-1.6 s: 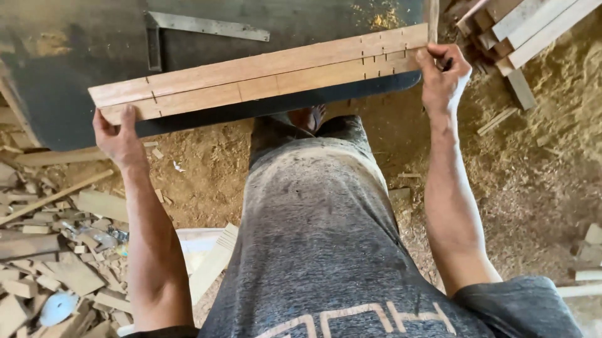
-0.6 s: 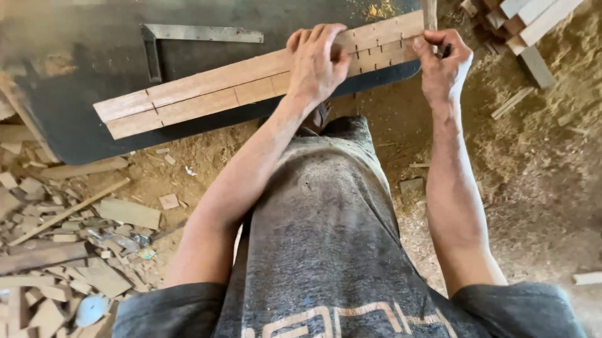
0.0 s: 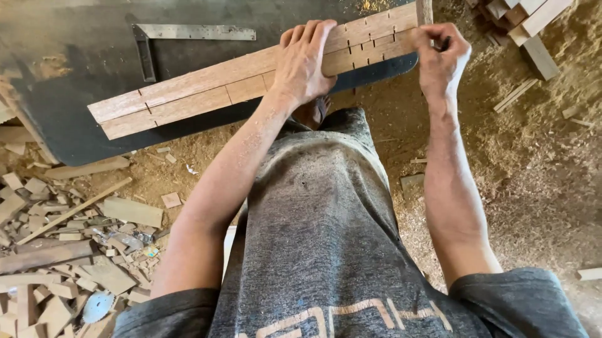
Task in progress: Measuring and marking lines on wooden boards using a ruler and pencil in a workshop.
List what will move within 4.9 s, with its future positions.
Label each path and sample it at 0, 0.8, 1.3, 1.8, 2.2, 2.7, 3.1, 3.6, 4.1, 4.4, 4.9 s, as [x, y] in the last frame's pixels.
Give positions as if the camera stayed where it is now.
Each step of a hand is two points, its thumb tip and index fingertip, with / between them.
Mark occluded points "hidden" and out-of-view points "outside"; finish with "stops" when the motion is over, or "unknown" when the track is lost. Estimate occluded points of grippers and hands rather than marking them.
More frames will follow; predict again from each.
metal try square with black handle: [172, 33] [172, 33] [172, 33] [182, 26] [122, 49] [216, 78] [209, 69] [209, 65] [205, 64] stops
black pen: [444, 44] [442, 72] [427, 117] [367, 153] [300, 136] [256, 139] [280, 146] [247, 108] [220, 96] [226, 90] [181, 10]
left hand: [332, 79]/[334, 26] [328, 78]/[333, 25] [262, 29]/outside [161, 47]/[147, 39] [134, 72]/[100, 56] [222, 132]/[208, 99] [221, 127]/[211, 91] stops
right hand: [419, 30]/[424, 32] [439, 30]/[436, 40] [433, 77]/[429, 83] [347, 135]/[346, 133] [275, 135]/[278, 137] [227, 117]/[233, 115] [274, 121]/[274, 142] [247, 109]/[238, 99] [216, 94]/[207, 86] [221, 92]/[211, 86] [174, 10]/[167, 15]

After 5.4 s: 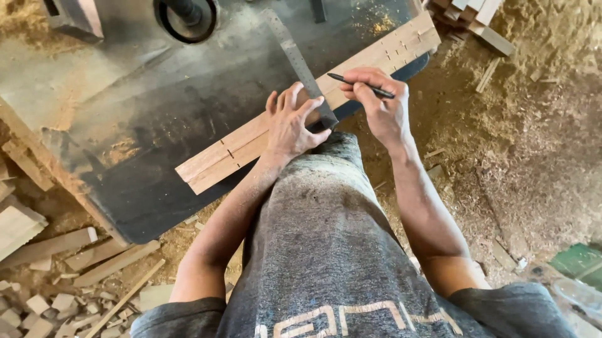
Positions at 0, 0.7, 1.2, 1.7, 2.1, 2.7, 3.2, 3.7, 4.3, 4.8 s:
pinkish wooden board with saw cuts: [306, 95] [306, 95] [306, 95] [306, 95] [316, 99] [262, 89] [241, 239] [326, 268] [291, 314] [291, 314]
metal try square with black handle: [309, 83] [301, 75] [281, 69] [261, 62] [267, 49] stops
black pen: [361, 85] [343, 93] [322, 38] [366, 105] [491, 67] [471, 28] [281, 180] [255, 325] [170, 311] [46, 259]
left hand: [328, 133]/[320, 100] [325, 128]/[320, 96] [322, 135]/[321, 106] [244, 79]/[242, 78] [325, 103]/[310, 78] [280, 93]/[247, 101] [291, 295]/[301, 287] [341, 324]/[349, 303] [307, 256]/[314, 253] [226, 291]/[237, 287]
right hand: [354, 83]/[343, 78] [336, 100]/[327, 94] [317, 56]/[325, 71] [364, 96]/[349, 94] [492, 60]/[467, 51] [451, 24]/[434, 15] [268, 193]/[262, 202] [261, 328]/[261, 329] [180, 316]/[182, 315] [29, 268]/[52, 266]

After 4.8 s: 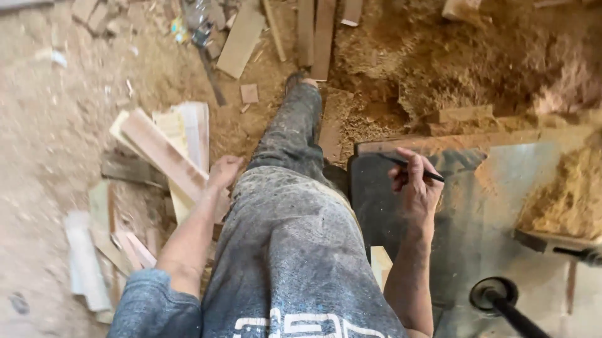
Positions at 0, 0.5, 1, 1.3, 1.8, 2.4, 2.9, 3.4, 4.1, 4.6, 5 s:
pale wooden board with saw cuts: hidden hidden hidden hidden outside [382, 142] [332, 309] outside outside outside outside
black pen: [412, 167] [473, 120] [472, 119] [471, 118] [470, 117] hidden hidden hidden hidden hidden outside
left hand: [245, 158]/[240, 160] [341, 33]/[334, 32] [371, 21]/[366, 24] outside [334, 40]/[329, 35] [249, 198]/[254, 172] [275, 287]/[278, 268] outside outside outside outside
right hand: [415, 156]/[399, 152] [475, 113]/[487, 108] [461, 96]/[471, 100] [458, 109]/[467, 110] [477, 101]/[478, 97] [381, 170]/[361, 150] [347, 336]/[353, 310] outside outside outside outside

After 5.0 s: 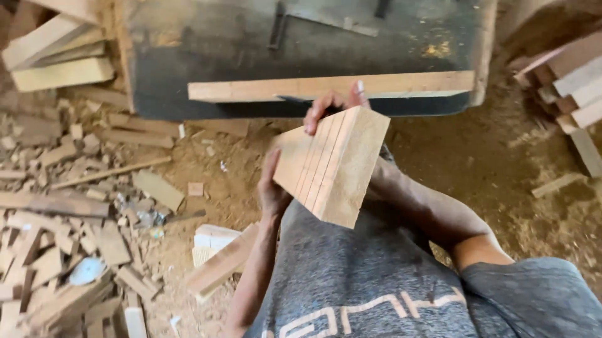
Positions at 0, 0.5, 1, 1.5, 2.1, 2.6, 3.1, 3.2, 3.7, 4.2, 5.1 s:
pale wooden board with saw cuts: [320, 164] [318, 116] [326, 79] [349, 159] [333, 77] [318, 76] [315, 76] [314, 78] [310, 74] [322, 77] [316, 75]
black pen: [299, 101] [315, 75] [389, 63] [476, 49] [528, 7] [477, 75] [470, 91] [471, 94] [469, 88] [481, 93] [485, 89]
left hand: [284, 159]/[282, 146] [296, 173]/[283, 150] [283, 147]/[275, 143] [306, 160]/[314, 166] [255, 95]/[259, 65] [276, 103]/[287, 59] [283, 102]/[275, 67] [283, 104]/[276, 67] [280, 103]/[274, 59] [197, 90]/[186, 79] [195, 90]/[184, 81]
right hand: [378, 96]/[332, 117] [365, 77]/[335, 67] [396, 61]/[382, 19] [549, 67]/[478, 69] [576, 12]/[543, 9] [459, 65]/[469, 57] [453, 72]/[469, 67] [455, 75]/[467, 68] [456, 72]/[468, 66] [465, 76]/[472, 72] [469, 79]/[476, 76]

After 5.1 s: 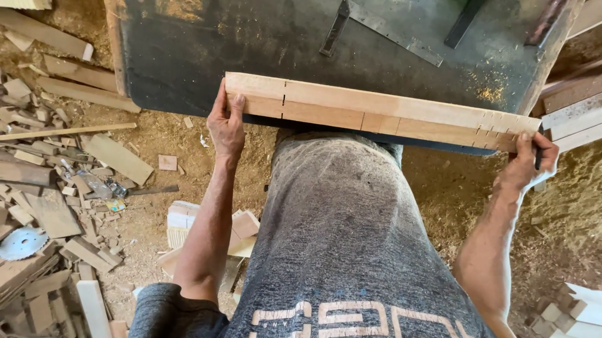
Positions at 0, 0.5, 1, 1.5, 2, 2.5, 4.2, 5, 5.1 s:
pale wooden board with saw cuts: [384, 103] [383, 104] [371, 103] [369, 102] [379, 101] [386, 102] stops
metal try square with black handle: [372, 24] [372, 24] [372, 24] outside [343, 59] [351, 66] [349, 67] [338, 64] [345, 68]
black pen: [539, 150] [540, 151] [535, 157] [533, 156] [537, 156] [552, 174] hidden hidden hidden
left hand: [241, 98]/[224, 80] [241, 98]/[224, 80] [340, 37]/[320, 19] [355, 20]/[343, 13] [338, 131]/[353, 75] [336, 127]/[351, 75] [333, 127]/[348, 75] [332, 122]/[355, 87] [333, 120]/[358, 91]
right hand: [524, 135]/[536, 137] [525, 134]/[537, 136] [522, 137]/[531, 137] [519, 134]/[529, 134] [523, 129]/[532, 132] [552, 144]/[545, 147] [566, 122]/[552, 107] [580, 210]/[560, 192] [566, 196]/[546, 179]

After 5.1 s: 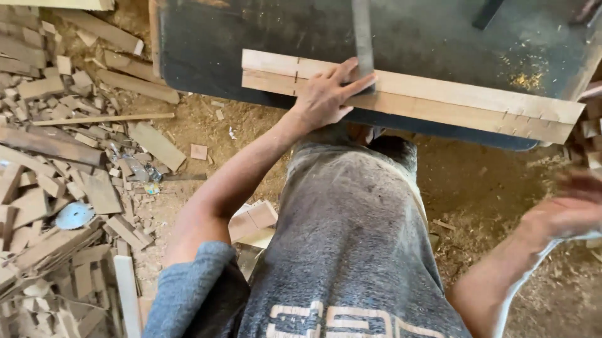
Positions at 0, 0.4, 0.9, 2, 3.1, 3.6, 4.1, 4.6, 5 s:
metal try square with black handle: [364, 52] [374, 61] [370, 81] [376, 84] [403, 85] [414, 92] [413, 92] [412, 78] [405, 33]
black pen: hidden [400, 156] [368, 154] [416, 162] hidden [463, 131] [433, 113] [476, 109] [524, 103]
left hand: [350, 106]/[375, 74] [358, 98]/[383, 78] [349, 111]/[371, 104] [350, 123]/[373, 96] [375, 130]/[401, 100] [388, 132]/[413, 103] [387, 132]/[410, 100] [387, 121]/[408, 87] [401, 38]/[391, 1]
right hand: outside/[589, 174] [387, 128]/[383, 128] [364, 124]/[361, 127] [414, 156]/[408, 147] unknown

